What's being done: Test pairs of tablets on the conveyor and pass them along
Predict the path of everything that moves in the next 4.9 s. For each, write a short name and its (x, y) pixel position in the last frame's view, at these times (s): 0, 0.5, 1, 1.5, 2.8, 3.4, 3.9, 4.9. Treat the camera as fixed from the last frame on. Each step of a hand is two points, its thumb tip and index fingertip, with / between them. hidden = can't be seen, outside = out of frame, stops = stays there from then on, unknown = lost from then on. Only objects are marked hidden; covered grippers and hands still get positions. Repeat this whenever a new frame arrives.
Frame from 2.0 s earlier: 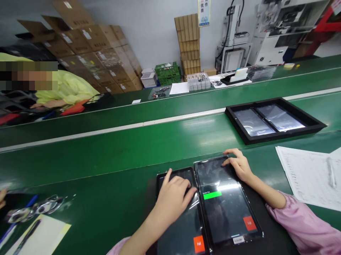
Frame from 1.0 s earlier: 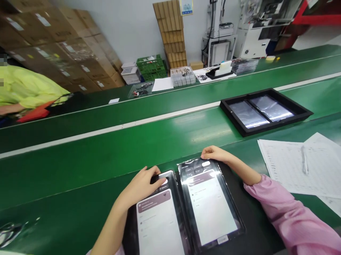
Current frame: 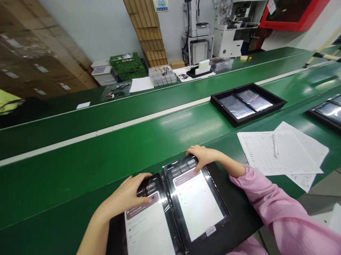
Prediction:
left hand: (150, 196)/(151, 179) (156, 190)/(161, 175) (160, 207)/(166, 190) (160, 207)/(165, 186) (113, 217)/(133, 187) (158, 204)/(164, 184) (160, 205)/(167, 189) (123, 199)/(127, 195)
right hand: (192, 172)/(186, 158) (201, 155)/(198, 151) (207, 169)/(208, 166) (207, 169)/(205, 162) (207, 181)/(201, 187) (207, 167)/(207, 164) (207, 167)/(208, 165) (209, 168)/(208, 162)

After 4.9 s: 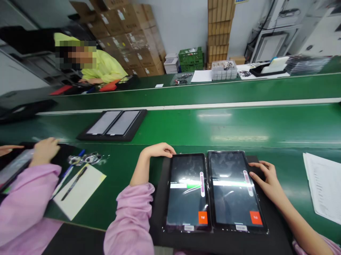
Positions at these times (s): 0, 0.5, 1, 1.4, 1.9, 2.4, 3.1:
left hand: (175, 158)/(175, 157) (174, 159)/(174, 157) (173, 157)/(174, 155) (173, 152)/(174, 151) (171, 150)/(173, 152) (172, 150)/(173, 152) (167, 174)/(169, 162)
right hand: (250, 171)/(249, 166) (250, 171)/(249, 166) (249, 170)/(249, 165) (249, 170)/(247, 164) (248, 170)/(246, 162) (253, 169)/(250, 161) (260, 179)/(254, 172)

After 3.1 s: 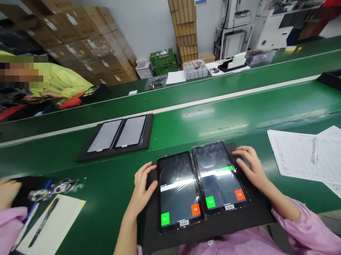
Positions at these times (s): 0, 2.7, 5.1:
black foam tray with two tablets: (198, 186) (220, 119) (273, 101)
black foam tray with two tablets: (117, 136) (117, 136) (191, 183)
black tablet in plastic film: (132, 132) (132, 132) (215, 176)
left hand: (155, 179)/(155, 168) (190, 146)/(184, 131) unknown
right hand: (237, 160)/(232, 155) (257, 105)/(257, 102) (246, 195)/(242, 199)

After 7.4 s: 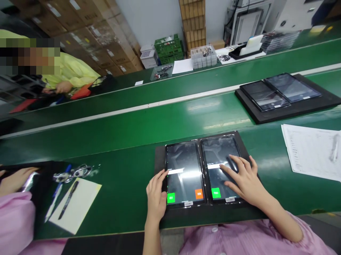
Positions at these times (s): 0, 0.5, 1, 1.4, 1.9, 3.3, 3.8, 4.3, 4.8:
left hand: (166, 191)/(168, 173) (185, 156)/(185, 145) (205, 162)/(203, 143) (201, 164)/(196, 153) (189, 144)/(189, 144) (194, 141)/(197, 140) (195, 149)/(198, 142) (183, 146)/(194, 135) (185, 162)/(193, 134)
right hand: (222, 178)/(221, 167) (230, 143)/(224, 137) (235, 141)/(225, 141) (237, 142)/(228, 145) (234, 140)/(226, 141) (234, 134)/(232, 138) (244, 128)/(230, 132) (230, 142)/(224, 141) (223, 157)/(227, 130)

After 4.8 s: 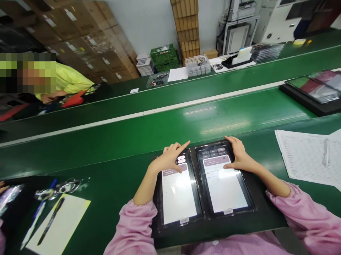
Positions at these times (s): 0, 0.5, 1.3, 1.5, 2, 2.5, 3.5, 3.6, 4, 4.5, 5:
left hand: (182, 171)/(189, 142) (181, 173)/(189, 143) (180, 160)/(187, 142) (182, 159)/(187, 142) (180, 178)/(191, 154) (179, 174)/(192, 163) (179, 175)/(191, 159) (179, 175)/(191, 158) (182, 181)/(193, 153) (158, 166)/(163, 156) (160, 164)/(159, 158)
right hand: (220, 164)/(224, 136) (227, 155)/(231, 138) (224, 165)/(225, 144) (225, 169)/(224, 144) (232, 157)/(234, 153) (232, 158)/(234, 156) (234, 159)/(233, 152) (233, 158)/(232, 148) (226, 163)/(230, 147) (236, 154)/(238, 147) (236, 153)/(237, 148)

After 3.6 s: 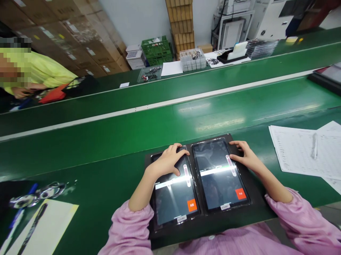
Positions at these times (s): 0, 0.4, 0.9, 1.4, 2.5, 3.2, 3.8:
black tablet in plastic film: (220, 174) (220, 174) (220, 174) (220, 174) (220, 174) (220, 174) (227, 173)
left hand: (175, 173)/(187, 156) (178, 180)/(189, 150) (152, 165)/(157, 154) (155, 163)/(153, 156) (154, 162)/(153, 156) (149, 162)/(154, 156) (151, 162)/(153, 157)
right hand: (229, 155)/(228, 145) (223, 160)/(227, 144) (233, 150)/(234, 144) (233, 150)/(233, 144) (231, 151)/(230, 145) (215, 216)/(208, 208) (225, 210)/(216, 205)

